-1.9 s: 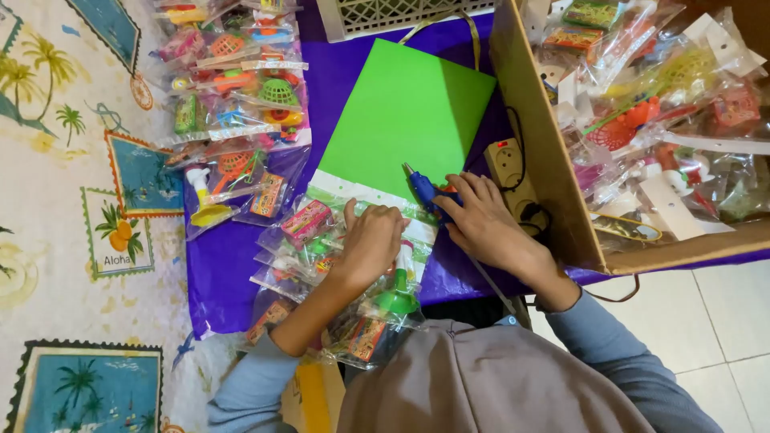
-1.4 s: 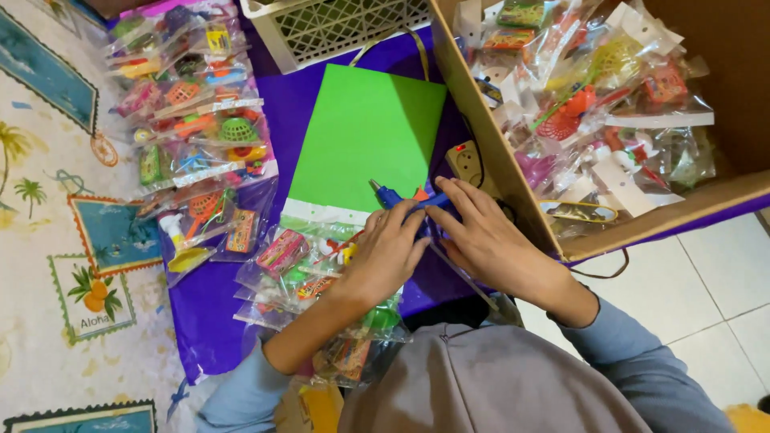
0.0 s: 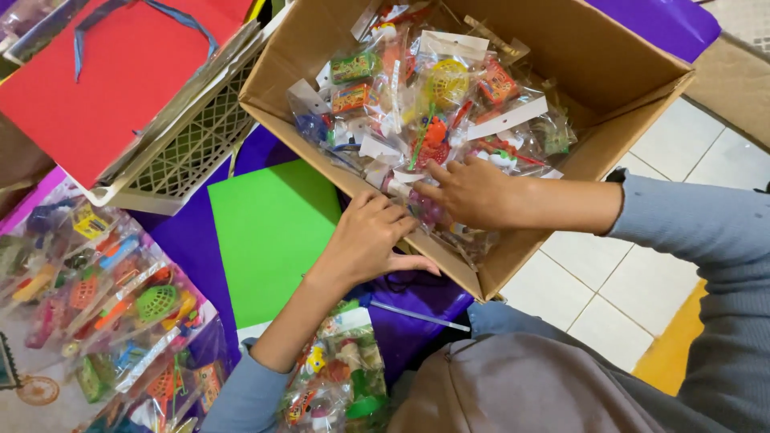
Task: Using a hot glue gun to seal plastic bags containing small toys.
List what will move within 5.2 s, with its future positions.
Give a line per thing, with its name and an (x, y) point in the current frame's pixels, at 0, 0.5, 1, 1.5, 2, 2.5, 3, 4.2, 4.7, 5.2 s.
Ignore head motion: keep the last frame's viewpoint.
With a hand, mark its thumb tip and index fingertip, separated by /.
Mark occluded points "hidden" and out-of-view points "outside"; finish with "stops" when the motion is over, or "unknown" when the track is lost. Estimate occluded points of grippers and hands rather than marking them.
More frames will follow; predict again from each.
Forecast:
clear bag with red basket toy: (431, 147) (431, 147) (431, 147) (431, 147) (427, 137) (434, 157) (457, 162) (416, 163) (387, 191) (417, 192)
left hand: (437, 274)/(412, 228) (416, 207)/(404, 209) (407, 208)/(399, 209) (406, 210)/(399, 212) (405, 204)/(398, 206) (404, 204)/(399, 205) (408, 205)/(402, 203) (403, 204)/(401, 201) (396, 201)/(376, 167) (411, 203)/(401, 160)
right hand: (456, 199)/(421, 181) (457, 200)/(451, 192) (455, 203)/(429, 190) (464, 220)/(458, 207) (451, 175)/(443, 163) (452, 193)/(445, 181) (462, 222)/(448, 210) (433, 194)/(429, 193) (416, 195)/(381, 176) (447, 221)/(429, 132)

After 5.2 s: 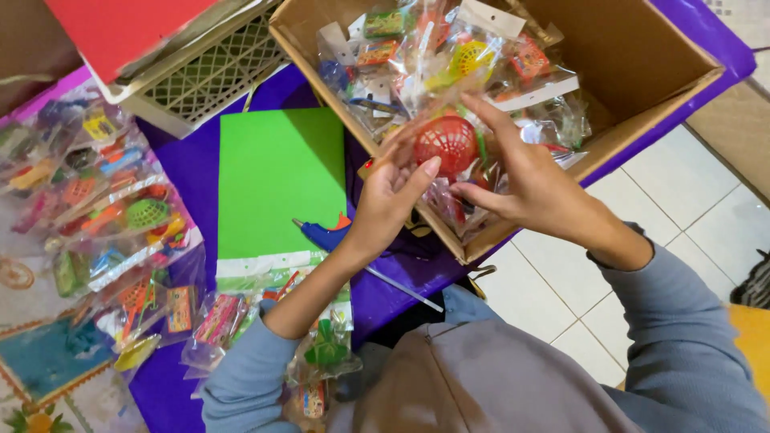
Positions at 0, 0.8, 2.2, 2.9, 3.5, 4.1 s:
clear bag with red basket toy: (450, 149) (390, 192) (200, 359) (349, 252) (389, 212) (409, 192)
left hand: (434, 168)/(430, 124) (341, 186)/(367, 170) (131, 361)/(138, 333) (327, 343)/(314, 315) (254, 352)/(249, 336) (257, 337)/(246, 312)
right hand: (465, 192)/(468, 97) (420, 218)/(425, 146) (321, 315)/(291, 286) (368, 282)/(343, 240) (409, 269)/(394, 229) (429, 249)/(402, 211)

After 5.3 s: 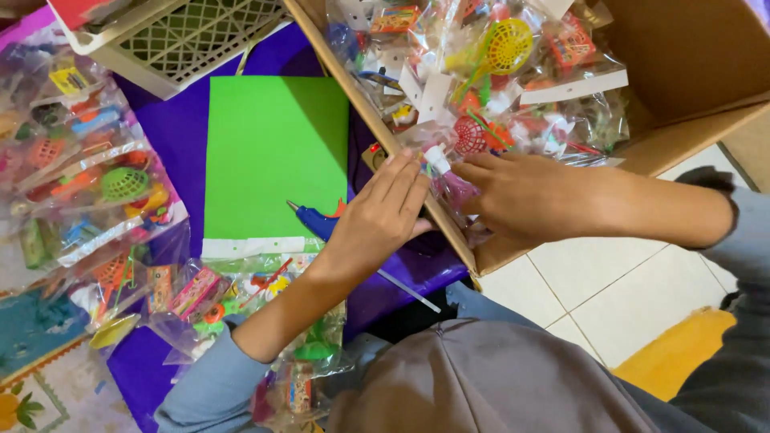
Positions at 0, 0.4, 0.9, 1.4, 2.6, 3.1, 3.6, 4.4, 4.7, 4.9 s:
clear bag of small multicolored toys: hidden hidden (455, 193) (455, 203) (306, 243) (304, 239) (304, 251) (281, 290) (272, 302) (242, 308)
left hand: (442, 215)/(424, 169) (443, 212)/(420, 173) (433, 208)/(420, 176) (429, 224)/(394, 144) (250, 253)/(248, 233) (264, 263)/(288, 229) (314, 276)/(313, 255) (277, 295)/(275, 278) (245, 298)/(245, 276) (199, 300)/(208, 279)
right hand: (487, 224)/(471, 202) (473, 213)/(443, 193) (467, 217)/(466, 205) (472, 203)/(461, 186) (336, 243)/(330, 229) (331, 226)/(321, 218) (329, 255)/(330, 248) (317, 296)/(303, 275) (320, 295)/(305, 285) (336, 255)/(310, 245)

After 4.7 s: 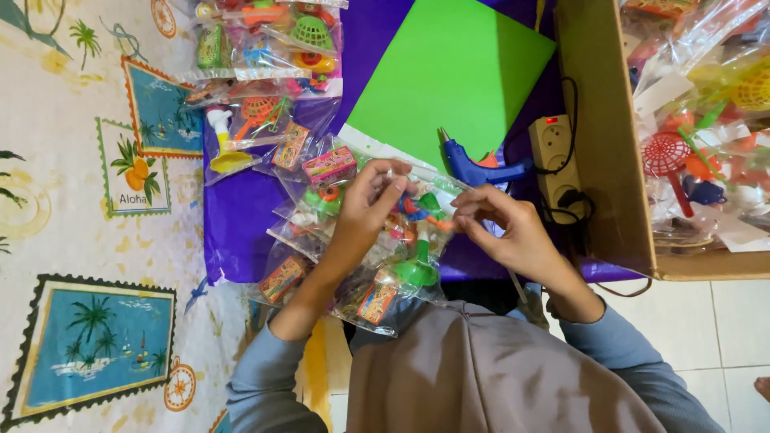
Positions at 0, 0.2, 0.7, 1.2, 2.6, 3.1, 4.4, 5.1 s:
blue hot glue gun: (466, 166) (465, 169) (465, 165) (466, 159) (405, 122) (401, 123) stops
clear bag of small multicolored toys: (419, 202) (393, 192) (344, 188) (333, 181) (402, 175) (405, 174) (402, 170) (400, 164)
left hand: (405, 184)/(409, 166) (368, 162)/(378, 150) (321, 140)/(334, 127) (315, 144)/(323, 134) (381, 150)/(380, 147) (384, 153)/(383, 151) (382, 147)/(380, 146) (381, 144)/(380, 143)
right hand: (460, 220)/(457, 204) (494, 194)/(482, 172) (503, 191)/(483, 155) (474, 182)/(474, 152) (399, 132)/(406, 126) (392, 134)/(400, 127) stops

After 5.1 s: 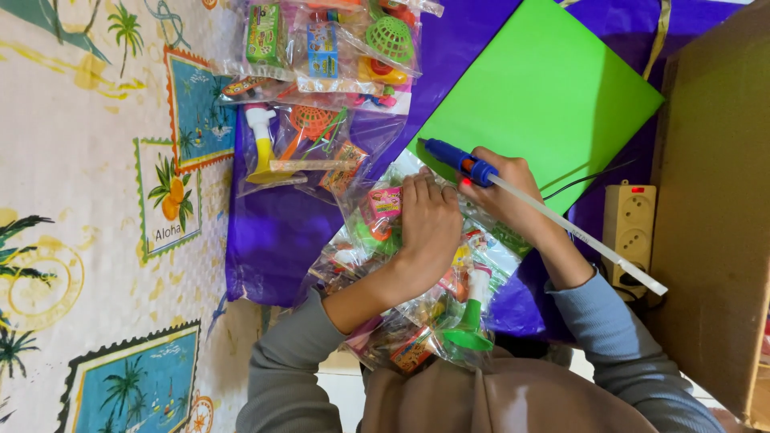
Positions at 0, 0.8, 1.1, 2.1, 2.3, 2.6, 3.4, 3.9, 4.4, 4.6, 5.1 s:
blue hot glue gun: (461, 161) (462, 163) (464, 165) (477, 163) (488, 164) (529, 174) (476, 153) (463, 145) (460, 148) (461, 150) (471, 153)
clear bag of small multicolored toys: (466, 224) (467, 226) (466, 228) (467, 227) (468, 231) (460, 225) (436, 204) (432, 191) (434, 194) (436, 200) (442, 203)
left hand: (449, 196)/(445, 191) (451, 199)/(445, 192) (450, 200)/(444, 193) (456, 206)/(444, 194) (452, 205)/(445, 195) (452, 185)/(453, 187) (416, 157)/(419, 151) (411, 147)/(412, 139) (407, 143)/(410, 141) (413, 143)/(415, 145) (436, 158)/(422, 159)
right hand: (457, 182)/(473, 172) (467, 190)/(478, 170) (469, 192)/(480, 173) (469, 187)/(488, 176) (481, 187)/(494, 185) (500, 198)/(503, 196) (462, 183)/(473, 170) (463, 172)/(472, 161) (462, 174)/(470, 162) (462, 180)/(471, 165) (466, 178)/(476, 169)

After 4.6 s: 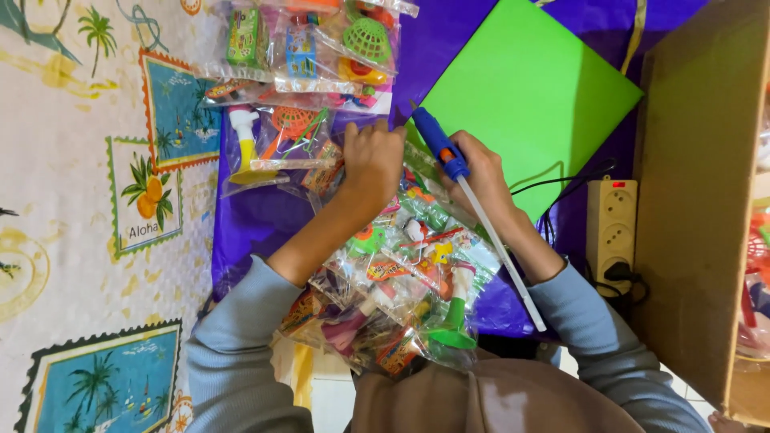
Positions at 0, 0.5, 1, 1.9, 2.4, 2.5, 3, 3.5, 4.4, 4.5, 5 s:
blue hot glue gun: (439, 142) (447, 144) (461, 147) (462, 152) (462, 144) (469, 144) (487, 179) (451, 174) stops
clear bag of small multicolored toys: (419, 192) (424, 195) (427, 201) (428, 206) (436, 210) (433, 205) (419, 205) (414, 208) stops
left hand: (396, 138)/(398, 139) (417, 151)/(404, 153) (405, 153)/(405, 146) (420, 160)/(405, 151) (430, 174)/(408, 163) (427, 173)/(408, 162) (419, 148)/(397, 157) stops
right hand: (442, 171)/(449, 156) (444, 168)/(453, 159) (444, 165)/(458, 161) (442, 175)/(451, 164) (433, 166)/(438, 158) (441, 161)/(449, 151) (465, 193)/(479, 198) (444, 195)/(455, 188) (439, 189)/(455, 182) (439, 190)/(455, 183) (439, 190)/(458, 188)

